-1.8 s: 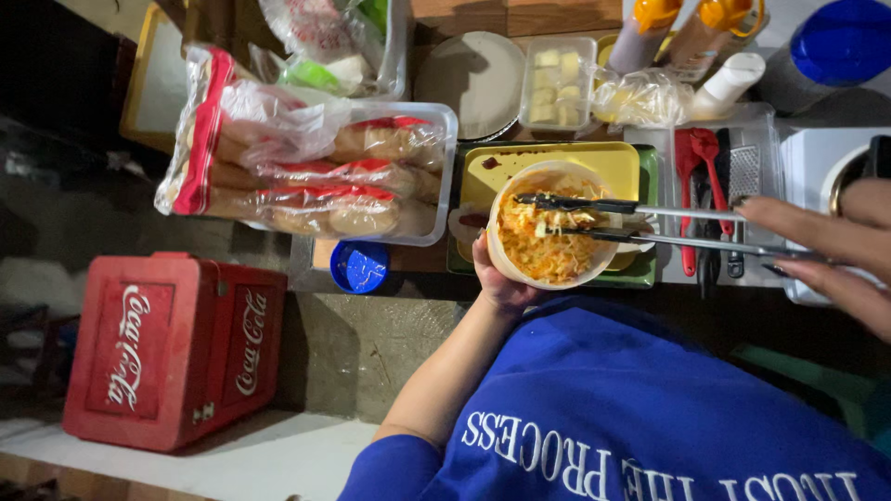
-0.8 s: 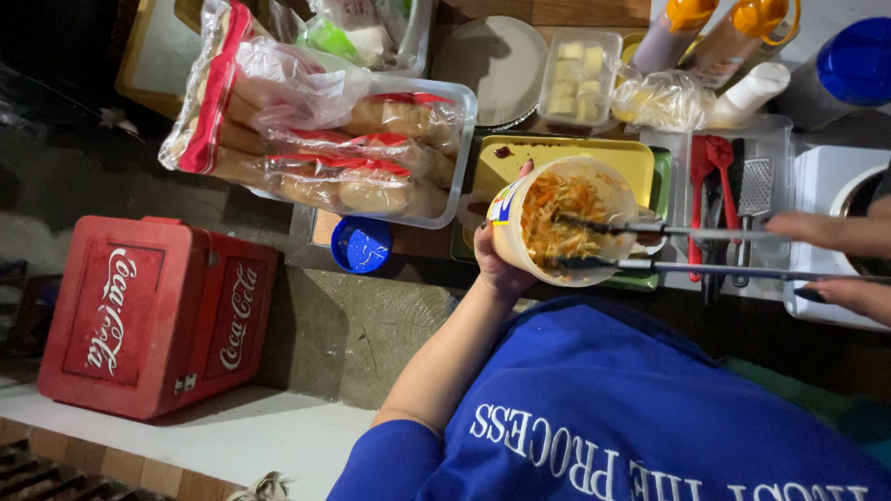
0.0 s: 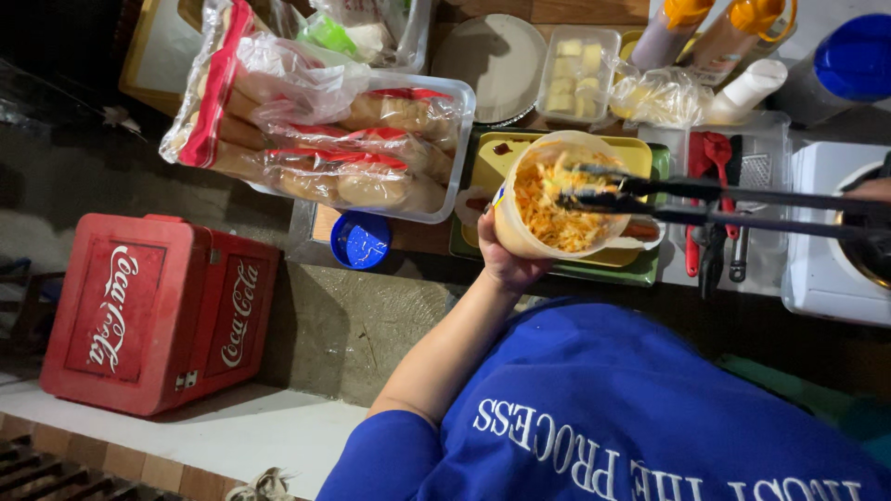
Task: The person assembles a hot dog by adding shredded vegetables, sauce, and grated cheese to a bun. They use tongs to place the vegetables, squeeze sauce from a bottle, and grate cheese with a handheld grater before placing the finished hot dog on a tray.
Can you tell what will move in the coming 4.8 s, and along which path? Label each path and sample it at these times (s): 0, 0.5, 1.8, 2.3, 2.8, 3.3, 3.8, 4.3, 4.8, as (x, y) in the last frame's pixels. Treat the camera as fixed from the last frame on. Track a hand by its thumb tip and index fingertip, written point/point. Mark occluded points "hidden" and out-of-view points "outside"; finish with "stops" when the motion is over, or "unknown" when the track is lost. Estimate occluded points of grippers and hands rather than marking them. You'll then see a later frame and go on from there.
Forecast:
plastic tub of shredded vegetables: (560, 198) (529, 214) (485, 244) (484, 241) (484, 242) hidden hidden hidden hidden
metal tongs with black tips: (724, 205) (769, 167) (659, 250) (703, 262) (695, 256) (658, 244) (568, 222) (595, 227) (696, 247)
clump of shredded vegetables: (574, 184) (632, 121) (576, 223) (589, 226) (594, 224) (603, 225) (585, 223) stops
left hand: (484, 211)/(540, 180) (465, 251)/(496, 197) (423, 249)/(466, 219) stops
right hand: (800, 256)/(776, 207) (785, 271)/(768, 227) (706, 287)/(696, 251) (755, 304)/(746, 262) (749, 298)/(738, 256) (695, 272)/(679, 237) (623, 248)/(606, 218) (636, 245)/(620, 221) (729, 274)/(712, 231)

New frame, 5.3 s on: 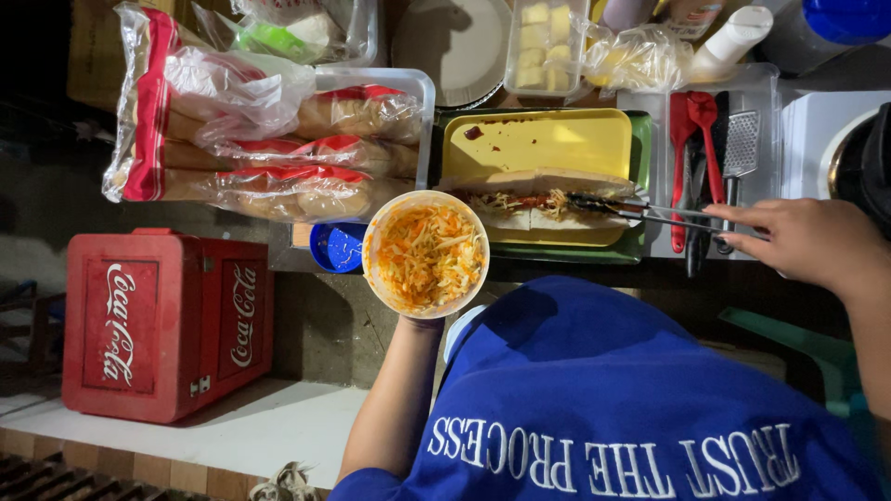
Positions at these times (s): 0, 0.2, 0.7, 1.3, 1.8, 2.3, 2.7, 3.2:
plastic tub of shredded vegetables: hidden hidden hidden hidden hidden hidden (460, 239) (489, 226)
metal tongs with black tips: (668, 216) (633, 209) (569, 203) (570, 206) (573, 202) (623, 214) (687, 189) (645, 202)
right hand: (719, 241)/(700, 208) (673, 232)/(652, 201) (609, 220)/(589, 193) (603, 224)/(585, 197) (609, 220)/(592, 190) (672, 236)/(654, 200) (718, 230)/(697, 182) (729, 217)/(694, 181)

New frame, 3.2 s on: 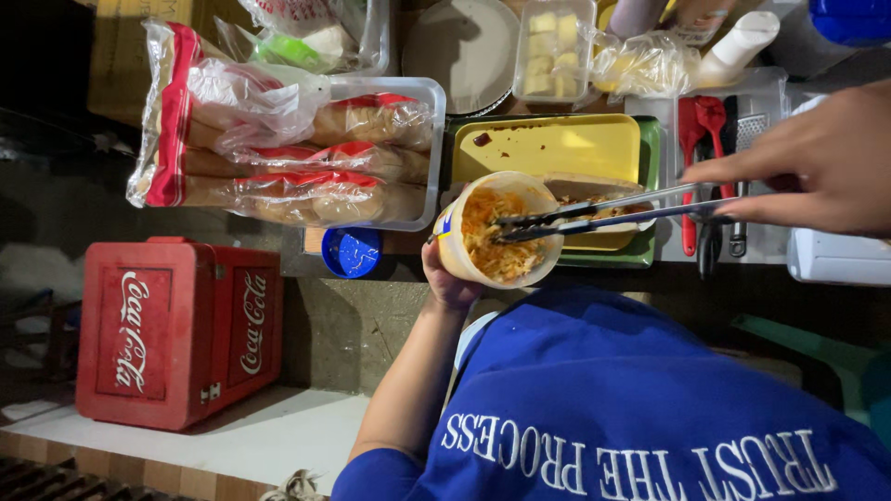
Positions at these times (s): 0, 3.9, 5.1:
plastic tub of shredded vegetables: (498, 231) (456, 249) (557, 196)
metal tongs with black tips: (654, 206) (701, 231) (730, 183)
left hand: (429, 241)/(469, 198) (399, 265)/(444, 216) (483, 211)/(536, 173)
right hand: (740, 220)/(704, 184) (776, 262)/(766, 222) (820, 222)/(797, 164)

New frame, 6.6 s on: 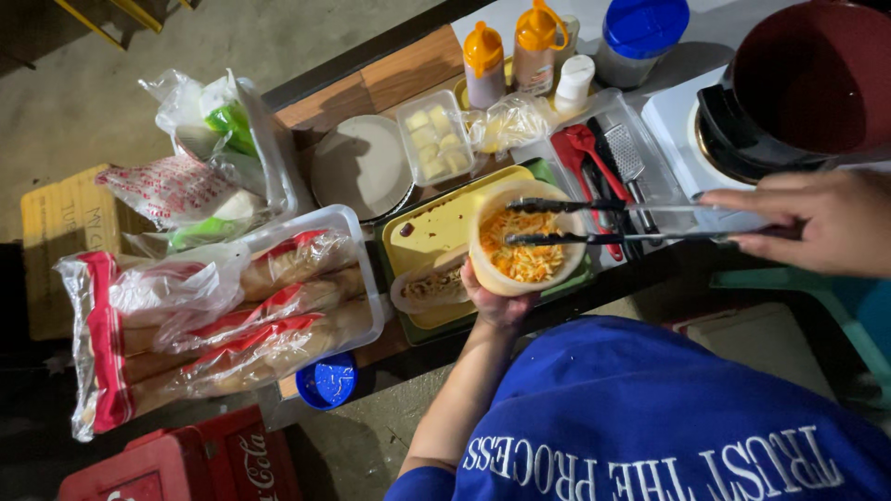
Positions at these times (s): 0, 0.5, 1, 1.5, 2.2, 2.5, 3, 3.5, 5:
plastic tub of shredded vegetables: (525, 239) hidden hidden hidden (383, 365) (411, 357) (437, 385) (494, 350) (507, 192)
metal tongs with black tips: (654, 223) (651, 167) (629, 148) (625, 162) (620, 188) stops
round blue lid: (326, 379) (326, 379) (326, 379) (343, 360) (295, 445) (305, 454) outside (397, 487) (531, 158)
right hand: (740, 251)/(703, 197) (695, 222)/(711, 179) (627, 196)/(627, 156) (400, 371)/(377, 366) (323, 373)/(303, 352) (326, 410)/(288, 383) outside outside (514, 204)/(499, 83)

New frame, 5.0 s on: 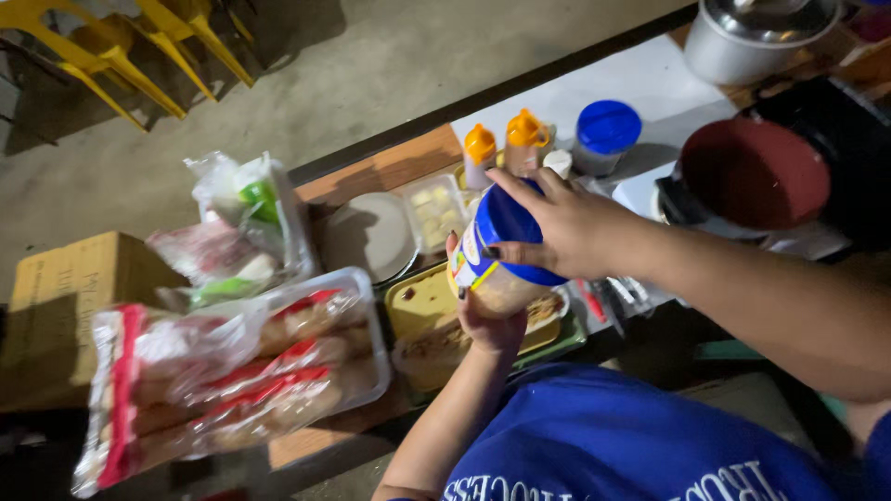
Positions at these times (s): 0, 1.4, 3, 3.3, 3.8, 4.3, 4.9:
plastic tub of shredded vegetables: (501, 262) (676, 124) hidden hidden hidden hidden hidden
round blue lid: (523, 231) (679, 106) hidden hidden hidden hidden hidden
ketchup squeeze bottle with orange cap: (479, 156) (479, 156) (496, 208) (524, 252) (589, 315) (602, 325) (603, 306)
left hand: (462, 295)/(454, 235) (399, 356)/(370, 332) (501, 208)/(451, 150) (524, 251)/(479, 188) (560, 323)/(559, 286) (596, 391)/(606, 373) (581, 394)/(569, 375)
right hand: (513, 267)/(498, 170) (605, 105)/(622, 77) unknown

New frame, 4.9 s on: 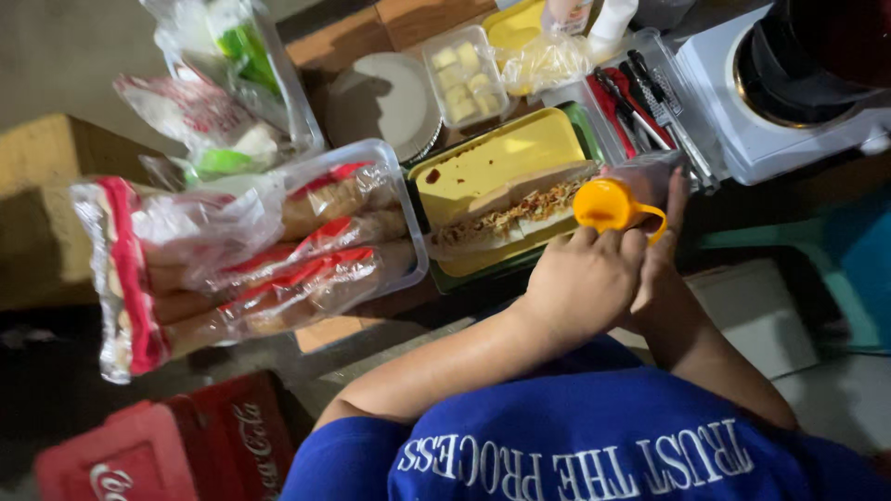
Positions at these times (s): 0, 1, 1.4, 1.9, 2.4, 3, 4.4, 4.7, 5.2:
ketchup squeeze bottle with orange cap: (633, 192) (562, 178) (573, 172) (609, 149) (654, 168) (706, 175) (595, 130) outside (536, 28)
left hand: (638, 274)/(624, 256) (519, 312)/(510, 308) (522, 311)/(512, 307) (550, 296)/(532, 289) (580, 306)/(561, 291) (600, 300)/(583, 285) (551, 184)/(541, 138) (499, 196)/(457, 148) (487, 251)/(435, 215)
right hand: (684, 184)/(616, 176) (527, 190)/(528, 151) (536, 195)/(543, 153) (576, 174)/(593, 133) (615, 176)/(637, 132) (663, 171)/(705, 131) (630, 61)/(579, 71) (532, 12)/outside (544, 20)/(539, 3)

